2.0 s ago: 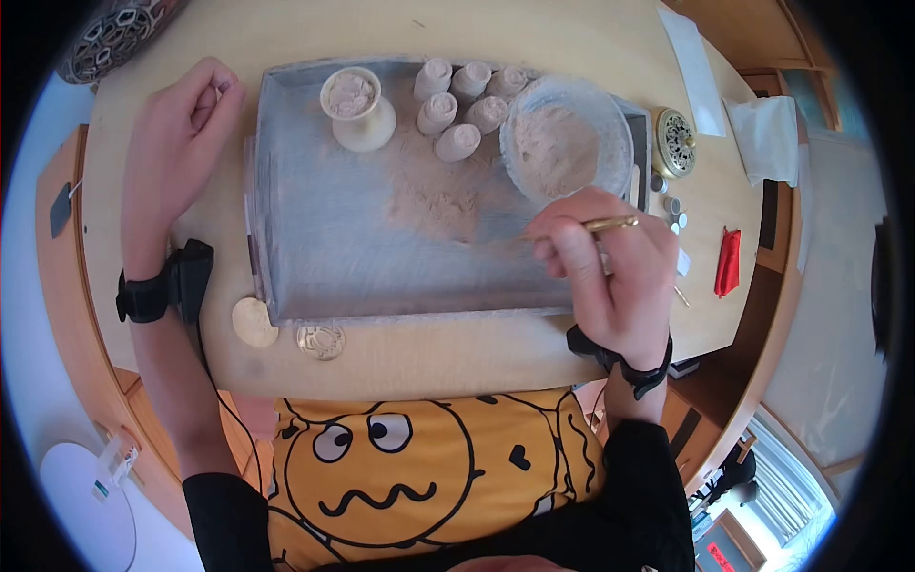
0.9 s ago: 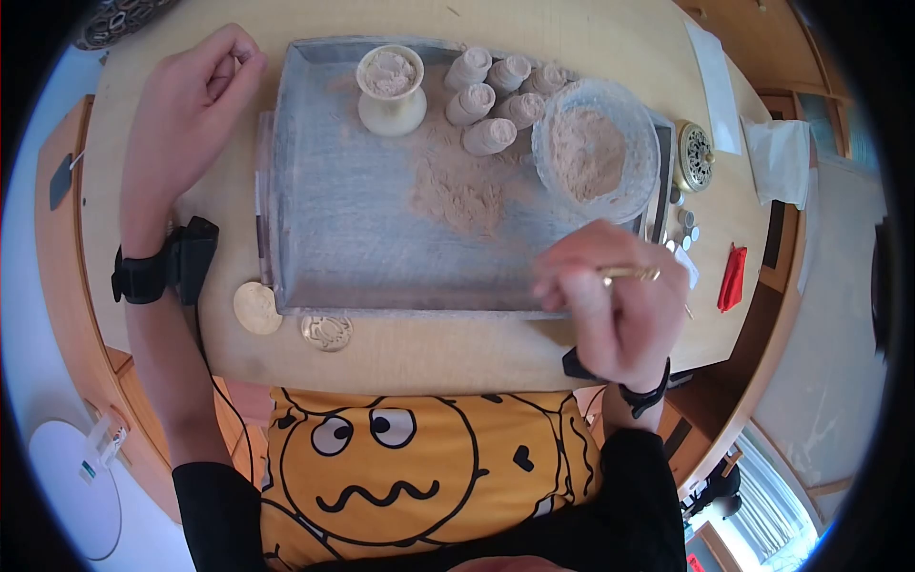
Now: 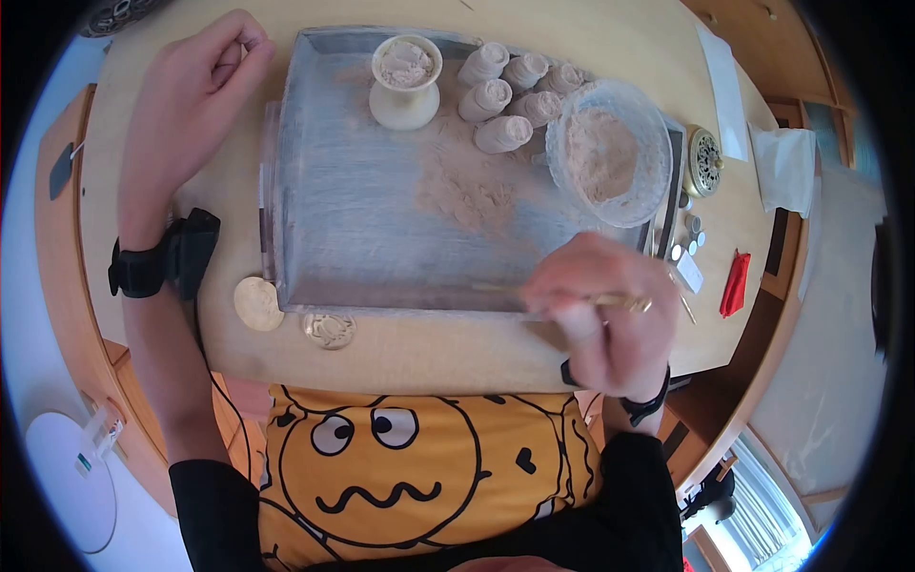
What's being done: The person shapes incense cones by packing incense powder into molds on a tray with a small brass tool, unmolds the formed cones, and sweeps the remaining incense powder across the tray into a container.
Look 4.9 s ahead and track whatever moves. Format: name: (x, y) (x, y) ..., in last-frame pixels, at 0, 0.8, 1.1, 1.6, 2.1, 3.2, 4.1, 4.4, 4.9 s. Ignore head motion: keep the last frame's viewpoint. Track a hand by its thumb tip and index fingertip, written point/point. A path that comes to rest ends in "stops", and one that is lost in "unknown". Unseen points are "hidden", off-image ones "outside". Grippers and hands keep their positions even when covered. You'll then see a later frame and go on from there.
small brass spatula: (555, 295) (501, 282) (497, 293) (516, 278) (547, 230) (545, 233) (541, 234) (529, 244) (526, 238)
right hand: (534, 296)/(538, 277) (491, 289)/(511, 280) (490, 294)/(509, 287) (493, 284)/(512, 282) (553, 221)/(549, 232) (536, 230)/(540, 231) (523, 237)/(536, 239) (515, 245)/(506, 251) (511, 239)/(516, 236)

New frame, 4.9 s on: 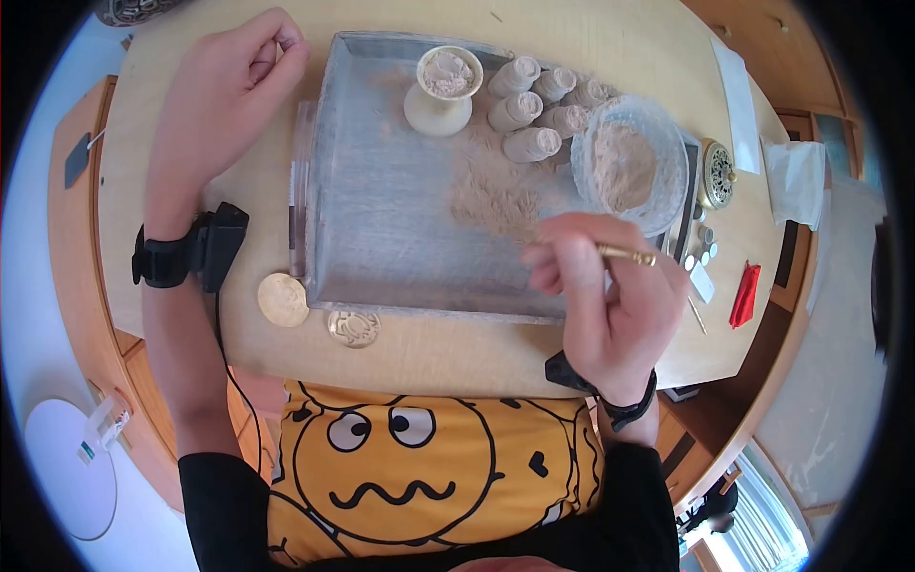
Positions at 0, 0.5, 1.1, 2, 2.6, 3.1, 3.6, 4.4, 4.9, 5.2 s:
small brass spatula: (552, 245) (506, 292) (547, 228) (541, 227) (499, 282) (583, 254) (588, 276) (560, 301) (536, 317) (545, 311)
right hand: (537, 245)/(542, 242) (499, 275)/(501, 269) (533, 236)/(542, 235) (530, 238)/(523, 236) (512, 270)/(500, 263) (602, 245)/(592, 252) (577, 284)/(583, 276) (539, 312)/(564, 301) (533, 334)/(543, 313) (538, 328)/(558, 306)

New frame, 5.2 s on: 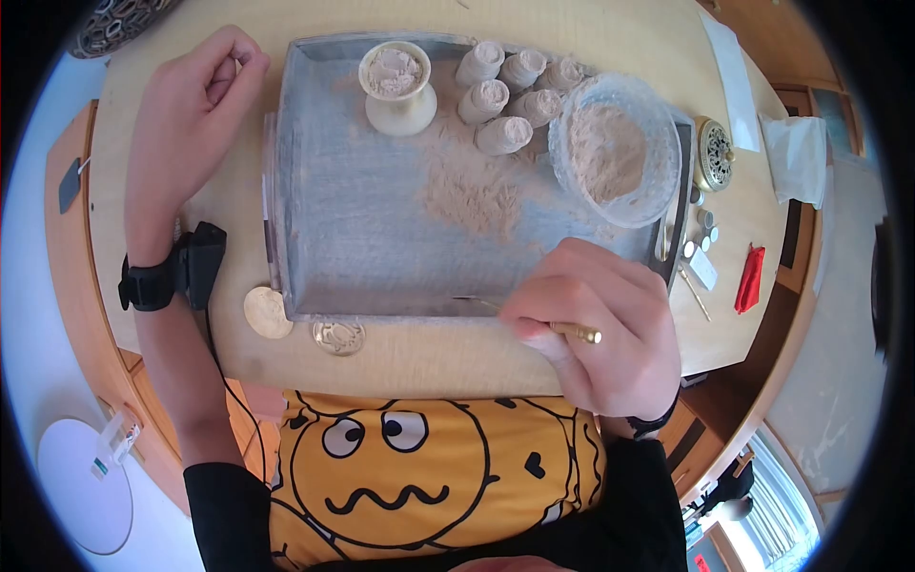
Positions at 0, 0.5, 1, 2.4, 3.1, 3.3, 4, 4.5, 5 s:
small brass spatula: (520, 316) (549, 273) (574, 236) (552, 291) (588, 236) (550, 274) (597, 243) (592, 246) (596, 236)
right hand: (515, 333)/(532, 311) (519, 290)/(545, 279) (564, 235)/(574, 241) (549, 280)/(572, 280) (571, 233)/(596, 242) (542, 270)/(565, 272) (582, 242)/(602, 248) (581, 242)/(592, 248) (589, 230)/(600, 241)

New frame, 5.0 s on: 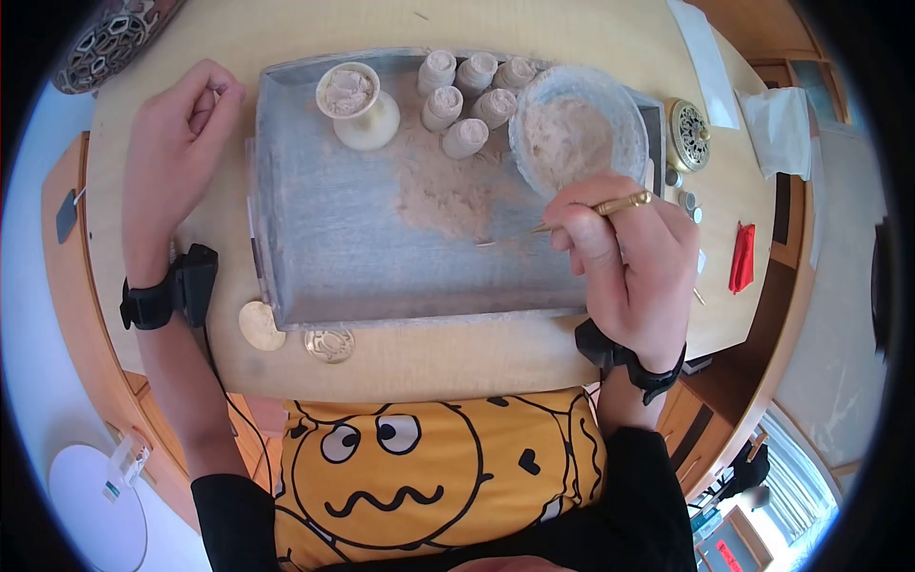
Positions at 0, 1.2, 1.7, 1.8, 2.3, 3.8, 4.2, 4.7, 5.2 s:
small brass spatula: (558, 225) (555, 264) (551, 245) (583, 212) (576, 222) (658, 270) (614, 251) (629, 258) (659, 269)
right hand: (549, 219)/(563, 229) (555, 239)/(563, 255) (552, 241)/(560, 247) (569, 210)/(581, 220) (569, 208)/(581, 215) (689, 283)/(695, 282) (648, 271)/(659, 278) (658, 275)/(669, 282) (684, 283)/(695, 292)

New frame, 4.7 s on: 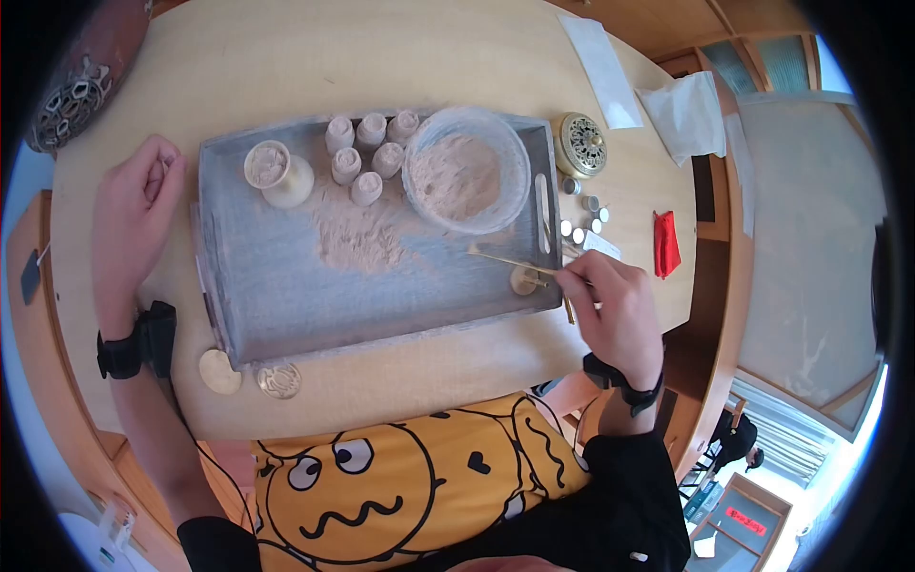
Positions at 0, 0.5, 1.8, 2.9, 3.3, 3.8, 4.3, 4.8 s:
small brass spatula: (532, 266) (562, 270) (558, 265) (573, 264) (558, 251) (551, 249) (526, 258) (575, 251)
right hand: (562, 275)/(574, 280) (589, 277)/(602, 283) (583, 272)/(595, 279) (600, 269)/(612, 277) (585, 255)/(596, 259) (575, 254)/(589, 259) (557, 262)/(571, 268) (602, 256)/(612, 262)

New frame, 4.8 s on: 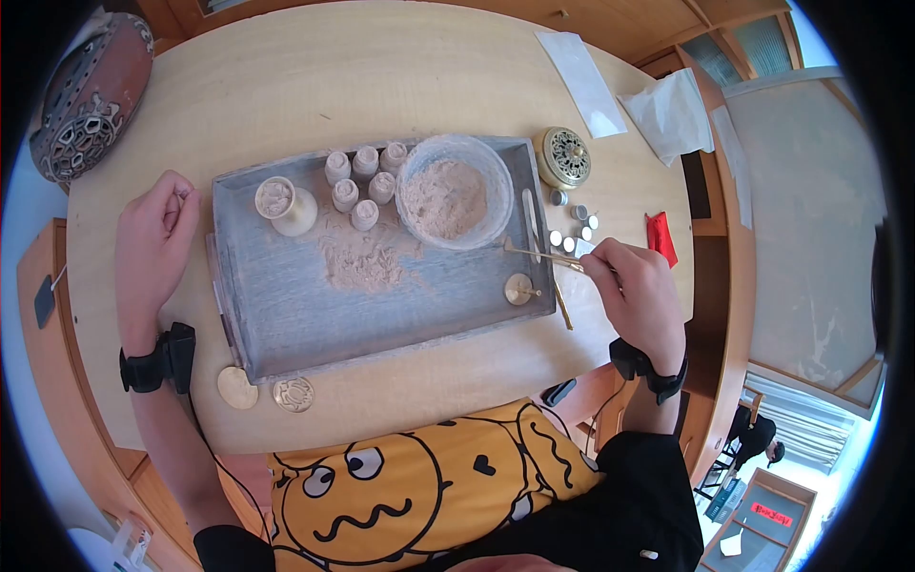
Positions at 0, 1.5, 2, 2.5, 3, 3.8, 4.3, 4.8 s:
small brass spatula: (563, 259) (564, 266) (517, 263) (482, 269) (567, 263) (528, 248) (514, 292) (479, 302)
right hand: (588, 261)/(599, 266) (588, 267)/(598, 271) (547, 266)/(556, 268) (507, 281)/(529, 285) (589, 271)/(602, 278) (548, 249)/(561, 251) (534, 295)/(551, 297) (506, 314)/(521, 317)

